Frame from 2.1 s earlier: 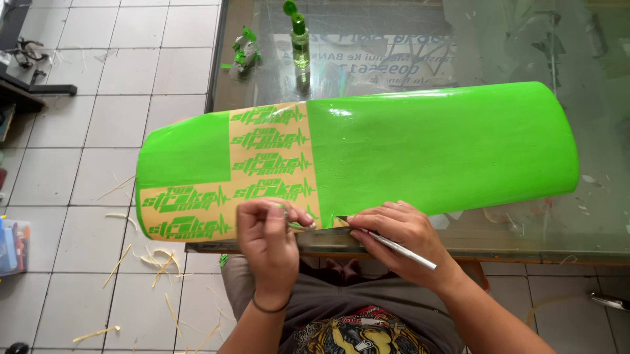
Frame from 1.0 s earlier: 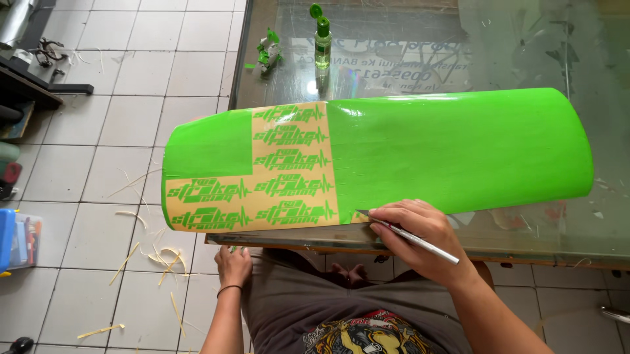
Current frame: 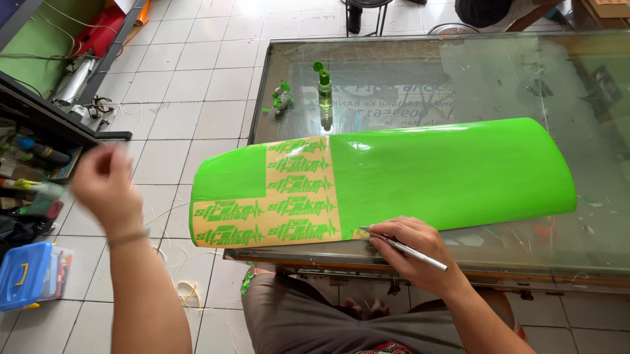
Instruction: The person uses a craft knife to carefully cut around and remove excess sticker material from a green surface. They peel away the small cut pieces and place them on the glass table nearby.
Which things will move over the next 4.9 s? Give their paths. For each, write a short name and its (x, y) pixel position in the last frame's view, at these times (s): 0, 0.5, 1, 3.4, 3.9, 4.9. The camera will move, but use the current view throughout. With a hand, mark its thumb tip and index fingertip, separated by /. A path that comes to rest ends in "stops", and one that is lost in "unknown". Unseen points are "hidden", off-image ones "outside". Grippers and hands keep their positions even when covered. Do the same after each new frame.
silver craft knife: (407, 250) (404, 247) (405, 246) (447, 238) (468, 227) (467, 239)
left hand: (119, 149)/(118, 148) (275, 87)/(280, 93) (286, 96)/(282, 87) (407, 329)/(400, 332) (409, 223)/(406, 207) (417, 218)/(411, 203)
right hand: (373, 241)/(370, 233) (371, 238)/(368, 230) (372, 238)/(368, 229) (408, 226)/(407, 211) (429, 218)/(429, 206) (428, 227)/(430, 221)

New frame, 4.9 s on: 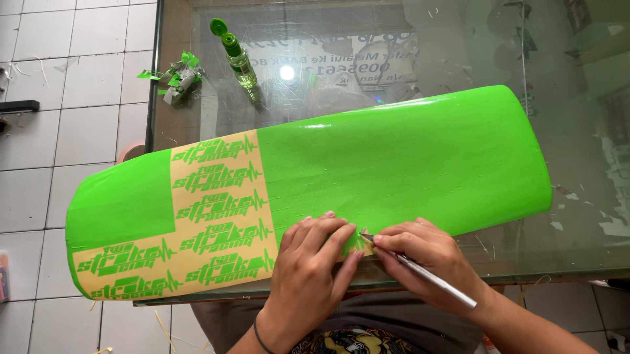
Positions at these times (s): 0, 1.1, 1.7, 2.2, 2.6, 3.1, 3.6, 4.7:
silver craft knife: (421, 271) (418, 280) (423, 284) (416, 278) (423, 270) (419, 265) (420, 278) (417, 276)
left hand: (361, 252)/(355, 231) (356, 238)/(350, 237) (354, 238)/(350, 237) (354, 238)/(349, 235) (351, 236)/(346, 236) (345, 237)/(341, 237) (339, 246)/(334, 246) (220, 128)/(208, 101)
right hand: (377, 254)/(379, 249) (378, 250)/(380, 253) (379, 250)/(381, 255) (378, 248)/(379, 249) (380, 245)/(378, 238) (381, 243)/(378, 234) (374, 252)/(377, 250) (374, 254)/(373, 247)

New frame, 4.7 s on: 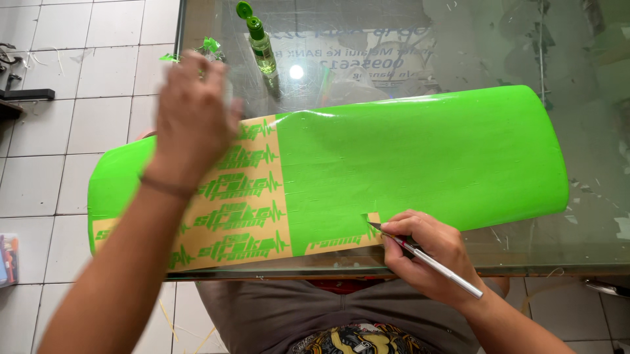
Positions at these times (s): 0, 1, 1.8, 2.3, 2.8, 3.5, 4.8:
silver craft knife: (428, 261) (425, 262) (415, 263) (420, 261) (404, 258) (399, 258) (387, 250)
stringy green vinyl offcut: (362, 222) (357, 225) (343, 224) (335, 225) (326, 227) (319, 229) (324, 225)
left hand: (238, 109)/(228, 81) (357, 219)/(349, 222) (337, 235)/(335, 226) (330, 231)/(324, 230) (312, 232)/(311, 232) (302, 230)/(300, 231) (319, 225)/(308, 226)
right hand: (385, 238)/(385, 231) (382, 239)/(381, 233) (374, 245)/(370, 239) (375, 237)/(373, 226) (360, 241)/(358, 234) (356, 244)/(353, 238) (348, 232)/(345, 227)

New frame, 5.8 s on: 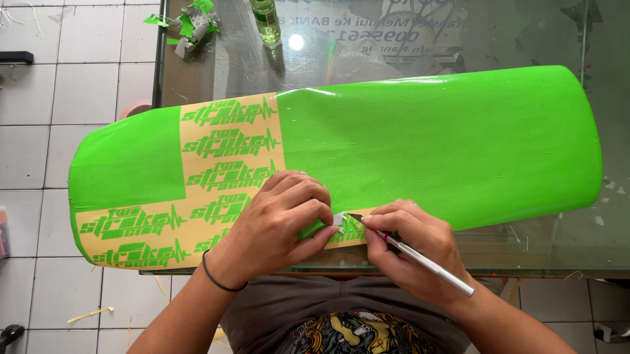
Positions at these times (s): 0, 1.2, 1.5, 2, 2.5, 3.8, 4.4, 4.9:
silver craft knife: (413, 255) (409, 254) (409, 254) (411, 253) (402, 256) (399, 255) (411, 264) (391, 258)
stringy green vinyl offcut: (341, 220) (341, 221) (341, 220) (324, 223) (321, 224) (313, 227) (307, 229) (301, 228)
left hand: (338, 223)/(324, 222) (339, 226)/(324, 223) (337, 225)/(322, 224) (313, 224)/(300, 223) (314, 228)/(302, 227) (299, 225)/(288, 227) (289, 224)/(277, 229) (284, 221)/(264, 227)
right hand: (367, 230)/(366, 224) (366, 231)/(366, 226) (366, 231)/(366, 226) (367, 230)/(367, 226) (354, 237)/(352, 232) (353, 237)/(351, 232) (359, 235)/(358, 226) (347, 242)/(342, 234)

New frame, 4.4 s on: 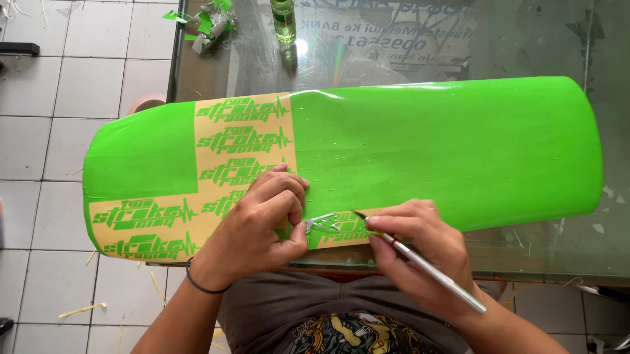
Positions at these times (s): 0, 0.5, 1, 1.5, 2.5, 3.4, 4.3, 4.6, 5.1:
silver craft knife: (421, 263) (401, 257) (397, 254) (392, 251) (397, 254) (396, 254) (396, 246) (386, 236) (386, 239)
crumpled wad of green vinyl scraps: (211, 25) (211, 25) (211, 25) (211, 25) (211, 25) (211, 25) (211, 25) (223, 6) (223, 10)
stringy green vinyl offcut: (319, 225) (314, 224) (313, 224) (312, 225) (307, 221) (289, 219) (188, 41) hidden hidden
left hand: (302, 220)/(291, 223) (297, 216)/(278, 221) (291, 216)/(271, 219) (290, 215)/(270, 219) (272, 210)/(257, 215) (267, 194)/(247, 201) (181, 10)/outside (221, 6)/(213, 13) (212, 32)/outside
right hand: (370, 233)/(370, 224) (357, 240)/(353, 231) (355, 239)/(350, 230) (350, 238)/(347, 228) (358, 242)/(349, 233) (356, 245)/(346, 232) (357, 236)/(349, 222) stops

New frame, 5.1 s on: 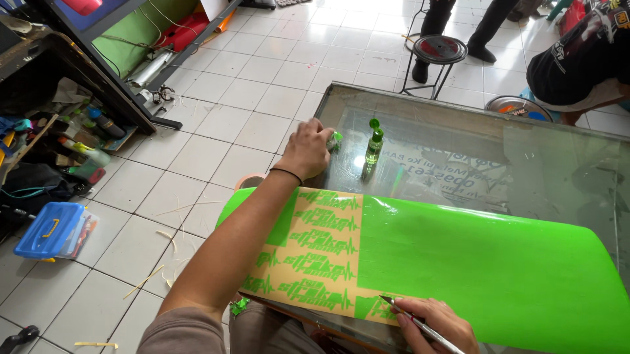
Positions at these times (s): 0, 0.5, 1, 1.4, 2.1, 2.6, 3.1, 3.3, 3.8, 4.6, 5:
silver craft knife: (425, 327) (448, 338) outside (417, 351) (418, 345) (418, 343) (415, 344) (414, 343) (423, 343) (421, 338) outside
crumpled wad of green vinyl scraps: (334, 141) (324, 147) (324, 147) (324, 147) (324, 147) (324, 147) (324, 147) (324, 147) (324, 147) (332, 142) (323, 149)
small green vinyl corner piece: (364, 307) (364, 307) (364, 307) (365, 307) (367, 301) (362, 296) (362, 294) (362, 294) (352, 281) hidden hidden
left hand: (322, 150)/(332, 128) (360, 295)/(356, 284) (364, 321)/(365, 303) (367, 315)/(363, 306) (361, 297)/(359, 296) (353, 293)/(352, 291) (354, 292)/(353, 291) (353, 292)/(353, 291) (343, 280)/(343, 278) (324, 151)/(326, 143) (432, 250)/(423, 205)
right hand: (398, 316)/(393, 302) (409, 316)/(409, 302) (387, 335)/(389, 329) (381, 331)/(384, 329) (385, 325)/(384, 316) (384, 321)/(384, 311) (380, 323)/(380, 314) (379, 324)/(379, 314) (387, 323)/(385, 311) (390, 320)/(390, 308) (505, 326)/(512, 310)

